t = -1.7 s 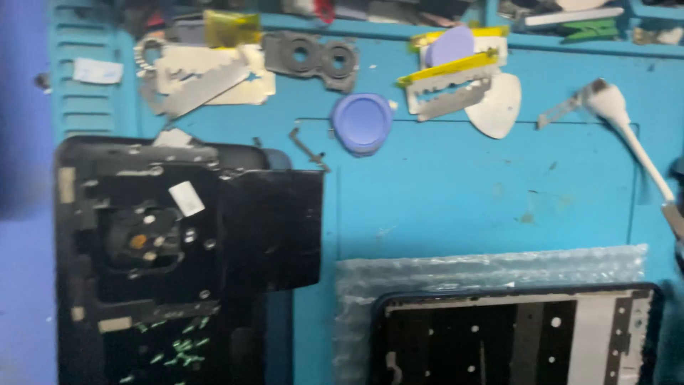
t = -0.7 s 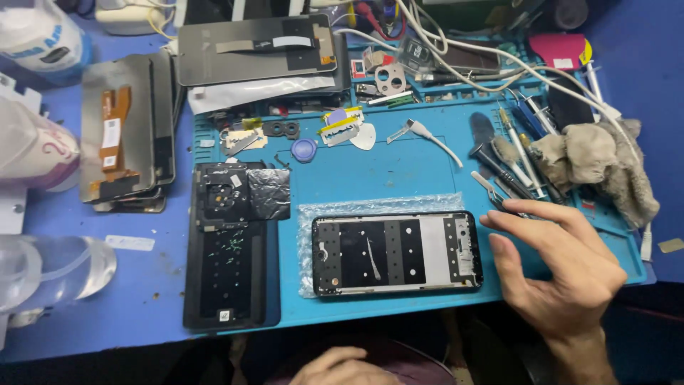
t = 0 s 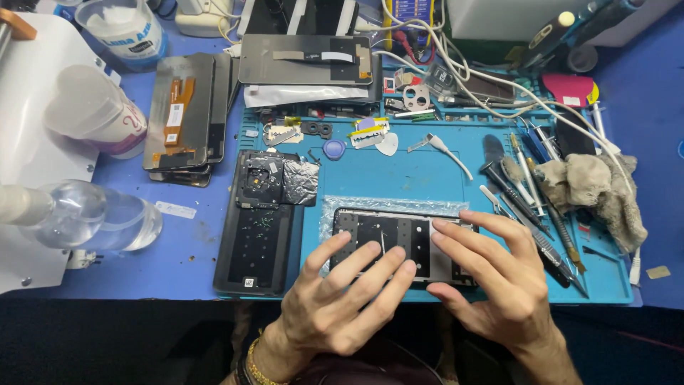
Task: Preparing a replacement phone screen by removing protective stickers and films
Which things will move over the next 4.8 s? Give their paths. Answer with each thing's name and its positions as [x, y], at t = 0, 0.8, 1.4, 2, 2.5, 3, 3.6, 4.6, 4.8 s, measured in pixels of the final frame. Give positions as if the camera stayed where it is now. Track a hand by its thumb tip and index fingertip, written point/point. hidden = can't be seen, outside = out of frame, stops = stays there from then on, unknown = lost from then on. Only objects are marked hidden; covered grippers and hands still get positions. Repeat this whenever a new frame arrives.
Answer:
left hand: [401, 289]/[412, 267] [386, 281]/[392, 268] [382, 294]/[381, 280] [390, 291]/[387, 285] unknown
right hand: [431, 287]/[436, 236] [461, 260]/[452, 233] [464, 247]/[454, 229] [466, 246]/[453, 224] [452, 226]/[442, 220] [454, 222]/[446, 219] [457, 225]/[448, 224] [461, 225]/[450, 224] [462, 223]/[452, 223]

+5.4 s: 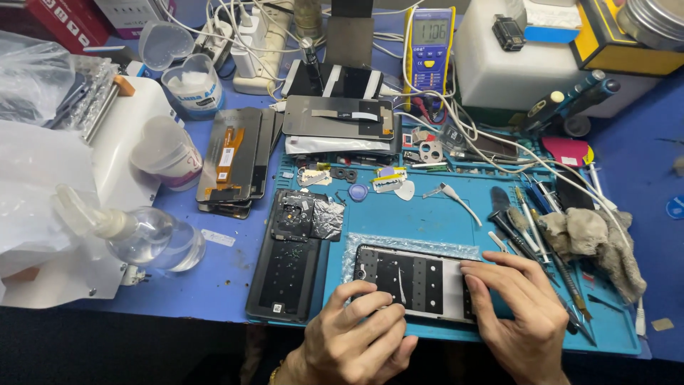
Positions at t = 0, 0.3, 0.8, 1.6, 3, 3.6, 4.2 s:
left hand: [415, 340]/[402, 324] [415, 336]/[403, 323] [408, 335]/[397, 322] [390, 339]/[398, 332] [414, 343]/[400, 327] [423, 359]/[414, 338] [422, 360]/[411, 339]
right hand: [473, 273]/[466, 270] [474, 273]/[468, 272] [473, 266]/[466, 266] [510, 289]/[504, 276] [492, 280]/[488, 265] [501, 281]/[490, 269] [501, 281]/[490, 269]

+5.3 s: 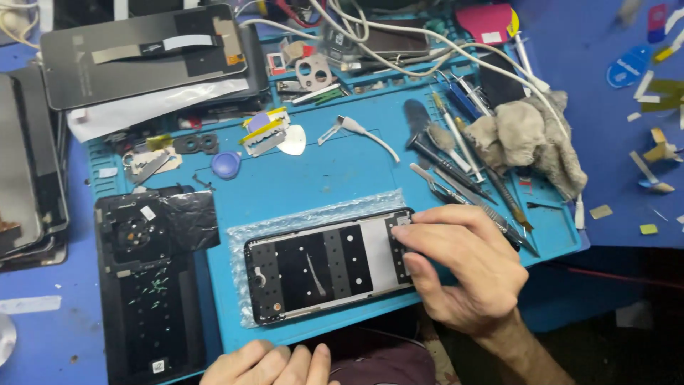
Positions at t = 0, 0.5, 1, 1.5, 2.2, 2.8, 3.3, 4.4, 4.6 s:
left hand: [345, 379]/[326, 345] outside/[329, 347] [296, 314]/[283, 269] [329, 286]/[275, 250] [323, 302]/[294, 269] [307, 310]/[293, 273] [312, 295]/[307, 272] outside/[290, 367] outside/[292, 366]
right hand: [410, 252]/[402, 233] [411, 247]/[400, 232] [401, 244]/[395, 230] [403, 247]/[394, 233] [402, 246]/[394, 234] [399, 240]/[391, 229] [397, 243]/[388, 231] [384, 239]/[384, 228] [386, 239]/[385, 229]

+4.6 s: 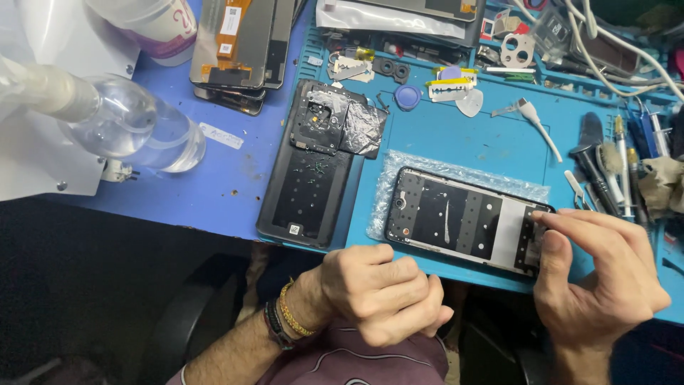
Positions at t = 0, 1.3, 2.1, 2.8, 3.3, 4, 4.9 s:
replacement phone screen with gray back and flex cable: [417, 7] [417, 7] outside outside [677, 234] outside outside
left hand: [448, 312]/[428, 287] [443, 326]/[420, 305] [455, 339]/[417, 319] [455, 357]/[421, 327] [467, 327]/[451, 152] unknown
right hand: [556, 223]/[546, 217] [587, 175]/[612, 132] [405, 14]/outside outside outside/[668, 213] outside/[637, 329] outside

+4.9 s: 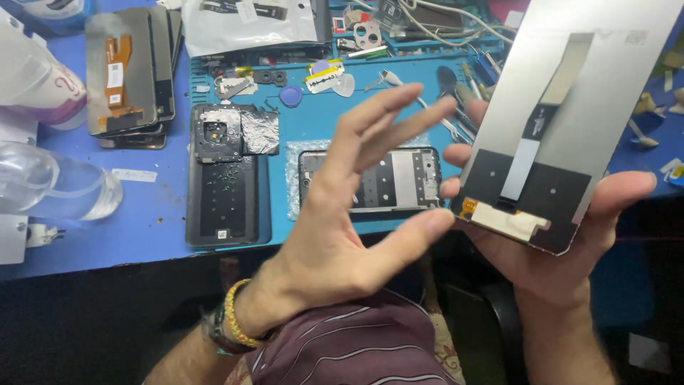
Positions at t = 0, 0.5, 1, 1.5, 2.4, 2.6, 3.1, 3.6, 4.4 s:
black phone frame with silver band: [370, 180] [370, 180] [370, 180] [370, 180] [432, 210] [429, 205] [265, 124] [261, 121] [273, 112]
replacement phone screen with gray back and flex cable: [561, 112] [502, 126] [577, 250] [565, 184] [582, 153] [591, 149] [565, 125] [528, 95] [536, 115]
left hand: [449, 220]/[417, 96] [451, 285]/[442, 209] [359, 224]/[357, 176] [320, 225]/[306, 116] [461, 232]/[441, 118] [463, 226]/[442, 119] [295, 173]/[255, 50] [280, 171]/[246, 48] [309, 181]/[254, 42]
right hand: [644, 187]/[481, 109] [634, 163]/[468, 109] [578, 244]/[548, 203] [604, 228]/[522, 152] [625, 221]/[526, 143] [637, 215]/[533, 139] [589, 185]/[529, 84] [519, 161]/[510, 57] [498, 202]/[503, 97]

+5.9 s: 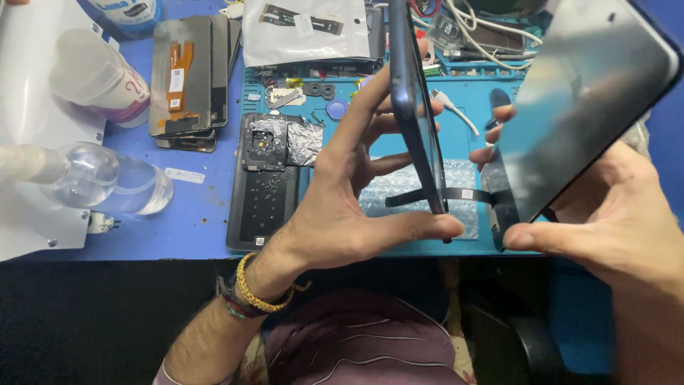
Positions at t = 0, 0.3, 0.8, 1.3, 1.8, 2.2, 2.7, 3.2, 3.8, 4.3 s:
black phone frame with silver band: [417, 112] [418, 121] [422, 124] [422, 118] [434, 115] [434, 114] [438, 124] [432, 118] stops
replacement phone screen with gray back and flex cable: [566, 112] [512, 106] [474, 119] [463, 115] [490, 106] [487, 104] [515, 106] [475, 106] [462, 107] [466, 104]
left hand: [455, 232]/[402, 66] [455, 209]/[401, 59] [457, 195]/[402, 54] [460, 189]/[411, 51] [465, 182]/[407, 46] [465, 186]/[414, 46] [470, 196]/[408, 39] [465, 189]/[406, 43] [461, 181]/[406, 49] [461, 183]/[406, 48]
right hand: [507, 240]/[507, 123] [478, 216]/[474, 112] [456, 209]/[458, 106] [450, 207]/[449, 104] [473, 198]/[460, 105] [473, 200]/[460, 105] [499, 211]/[486, 101] [457, 206]/[452, 106] [457, 206]/[450, 108] [456, 195]/[447, 100]

